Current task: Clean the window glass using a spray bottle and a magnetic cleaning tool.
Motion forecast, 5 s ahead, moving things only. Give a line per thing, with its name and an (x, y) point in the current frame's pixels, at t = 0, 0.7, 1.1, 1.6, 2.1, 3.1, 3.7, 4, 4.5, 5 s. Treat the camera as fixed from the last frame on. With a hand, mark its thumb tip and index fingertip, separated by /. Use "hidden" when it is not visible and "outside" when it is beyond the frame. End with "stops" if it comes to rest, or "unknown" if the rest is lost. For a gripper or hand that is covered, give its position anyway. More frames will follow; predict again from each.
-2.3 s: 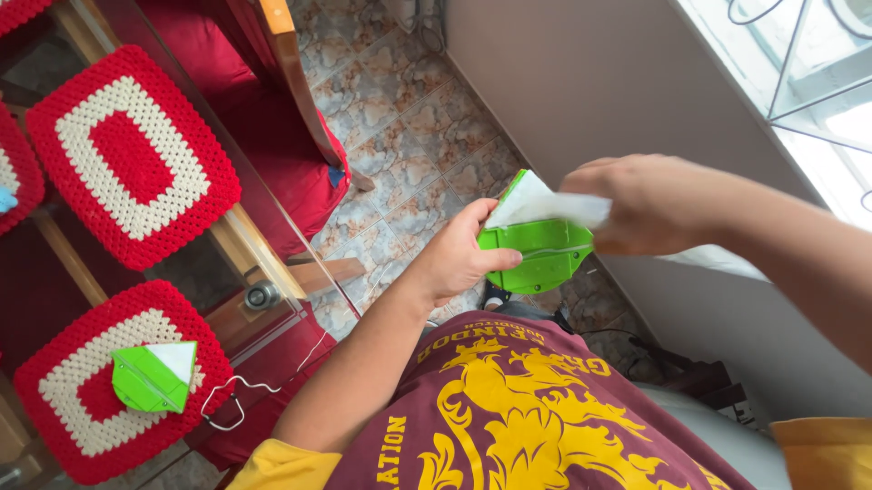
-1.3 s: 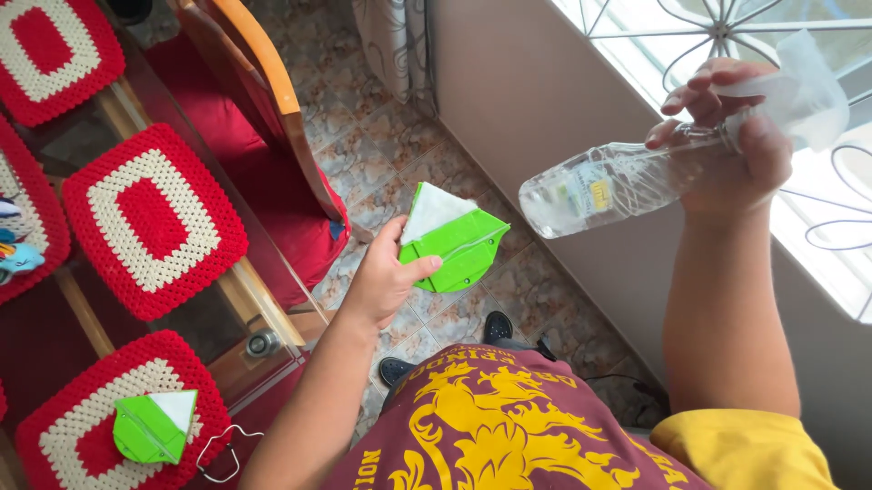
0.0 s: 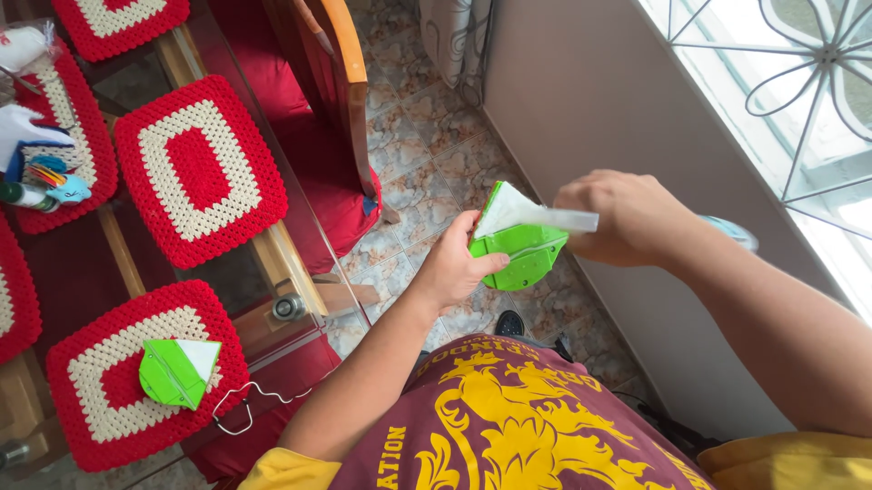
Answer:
clear spray bottle with white trigger: (593, 222) (572, 215) (604, 224) (783, 328) (771, 332) (501, 342) (599, 318) (752, 362) (818, 285) outside
green magnetic cleaner half with string: (518, 241) (519, 245) (524, 248) (566, 271) (606, 312) (292, 366) (286, 356) hidden hidden hidden
left hand: (507, 259)/(496, 218) (510, 263)/(502, 221) (506, 267)/(500, 222) (512, 283)/(515, 248) (541, 308)/(541, 270) (300, 363)/(285, 359) (424, 327)/(402, 289) (690, 369)/(691, 324) (736, 272)/(733, 244) outside
right hand: (570, 235)/(561, 219) (564, 238)/(539, 204) (579, 245)/(563, 216) (855, 314)/(867, 290) outside (496, 307)/(489, 286) (604, 303)/(601, 281) outside/(856, 292) outside outside

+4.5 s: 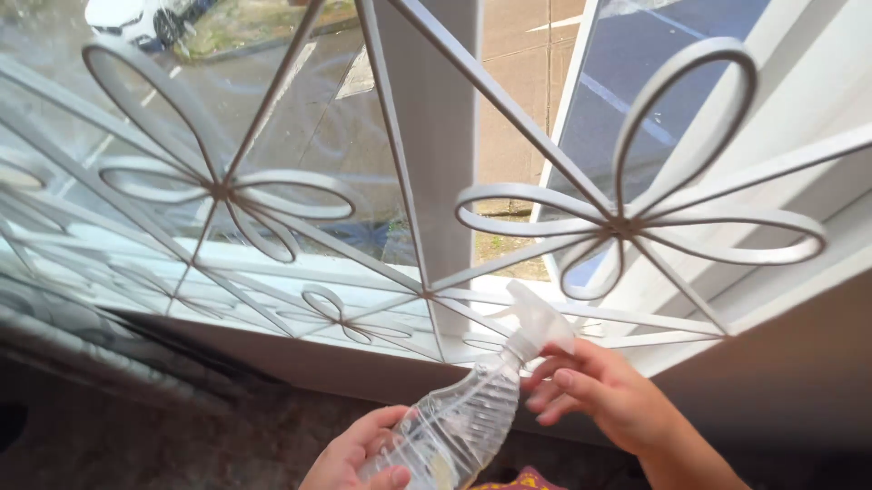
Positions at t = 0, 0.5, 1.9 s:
clear spray bottle with white trigger: (470, 408) (522, 296) (525, 169)
left hand: (406, 469)/(413, 408) (486, 339)/(472, 292) (498, 355)/(489, 306)
right hand: (567, 374)/(538, 350) (587, 254)/(579, 253) (513, 131)/(501, 130)

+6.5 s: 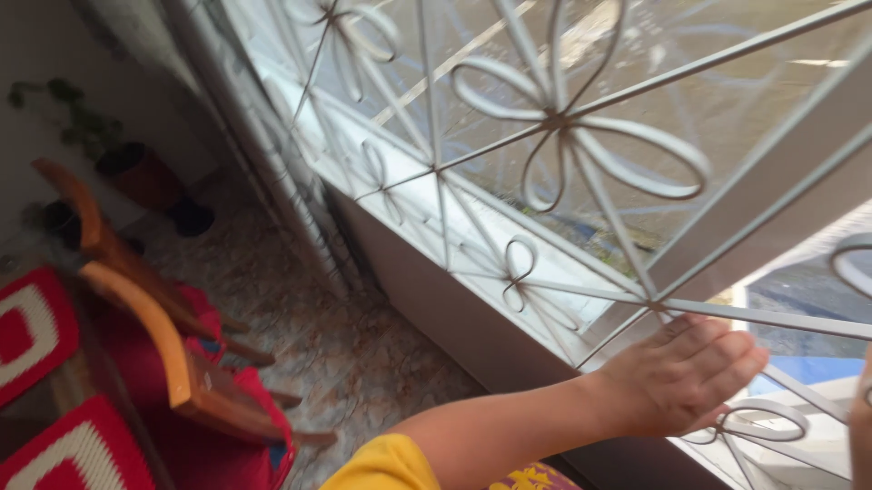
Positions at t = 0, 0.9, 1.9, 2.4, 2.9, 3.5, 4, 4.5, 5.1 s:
clear spray bottle with white trigger: hidden (866, 220) hidden hidden (809, 269) (860, 279) (839, 278) (869, 260) (784, 381)
left hand: (728, 407)/(767, 353) (732, 411)/(731, 364) (731, 400)/(757, 363) (735, 409)/(759, 369) (714, 422)/(743, 370) (772, 404)/(792, 330) (804, 347)/(801, 266) (843, 356)/(828, 257) (748, 465)/(763, 392)
right hand: (848, 131)/(860, 104) outside unknown

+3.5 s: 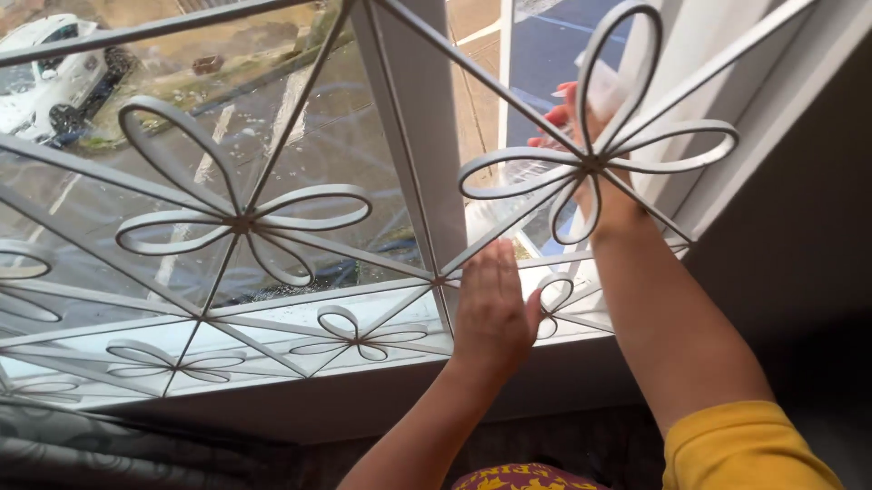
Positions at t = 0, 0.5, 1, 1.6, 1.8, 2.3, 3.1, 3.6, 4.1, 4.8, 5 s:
clear spray bottle with white trigger: (534, 170) (527, 175) (526, 153) (528, 274) (505, 376) outside outside outside outside outside outside
left hand: (541, 296)/(509, 242) (540, 237)/(493, 190) (549, 233)/(494, 178) (547, 357)/(512, 304) (461, 455)/(464, 424) outside outside outside outside outside outside
right hand: (604, 106)/(591, 117) (507, 113)/(504, 137) (521, 177)/(517, 189) (587, 262)/(583, 230) (575, 355)/(546, 343) outside/(387, 470) outside outside outside outside outside

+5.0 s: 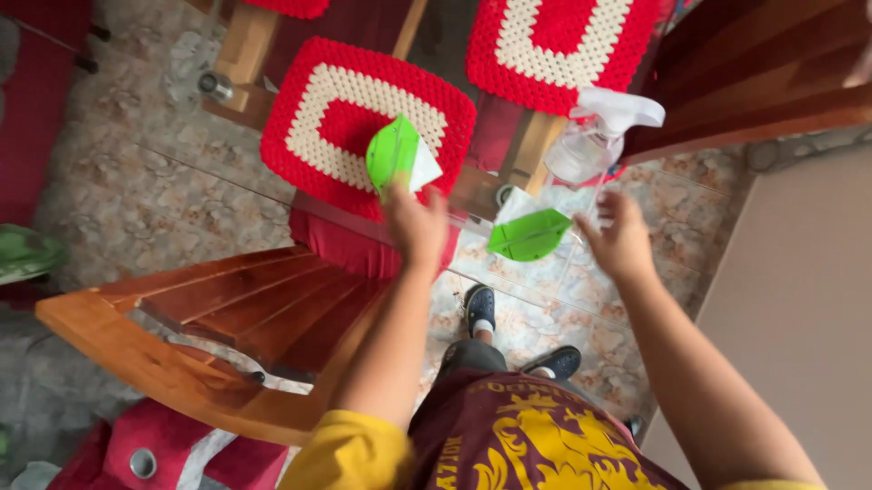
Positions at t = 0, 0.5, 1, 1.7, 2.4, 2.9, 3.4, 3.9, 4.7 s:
green and red magnetic cleaner half: (401, 158) (403, 169) outside outside outside outside outside outside outside
left hand: (436, 189)/(407, 173) (381, 173)/(380, 169) (747, 265)/(770, 250) outside outside outside outside outside outside
right hand: (576, 219)/(609, 191) (588, 259)/(605, 227) outside/(852, 297) outside outside outside outside outside outside

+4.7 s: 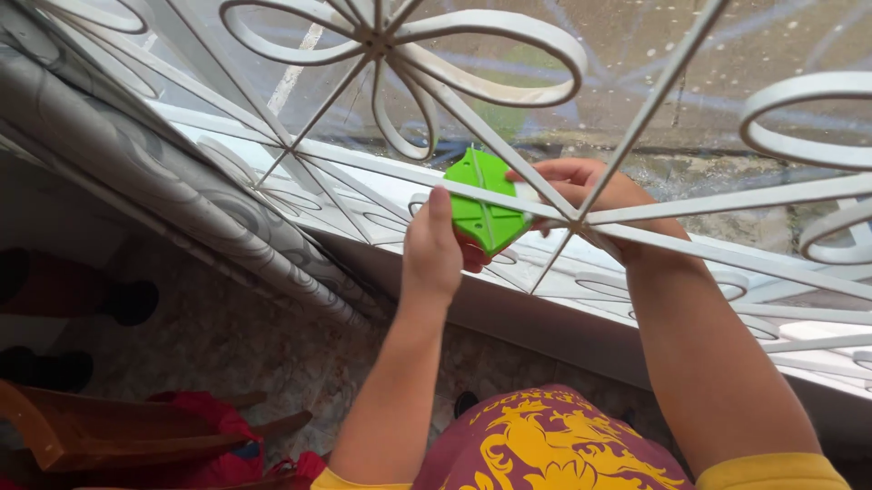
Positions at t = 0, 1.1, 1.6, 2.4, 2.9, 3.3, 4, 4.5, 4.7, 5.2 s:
green and red magnetic cleaner half: (486, 201) (498, 203) (529, 197) (540, 209) (576, 214) (630, 231) (668, 252) (698, 268) (680, 270) (662, 280)
left hand: (439, 192)/(467, 202) (497, 227)/(456, 186) (519, 192)/(491, 160) (551, 314)/(538, 274) (591, 229)/(597, 221) (617, 241)/(610, 237) (636, 255)/(631, 264) (584, 276)/(584, 254) (617, 350)/(619, 333) (664, 301)/(681, 296)
right hand: (541, 186)/(515, 177) (539, 197)/(516, 193) (563, 204)/(547, 200) (579, 224)/(586, 211) (614, 225)/(624, 208) (770, 328)/(778, 307) (706, 284)/(705, 261) (722, 260)/(716, 264) (700, 257)/(703, 260) (679, 270)/(693, 265)

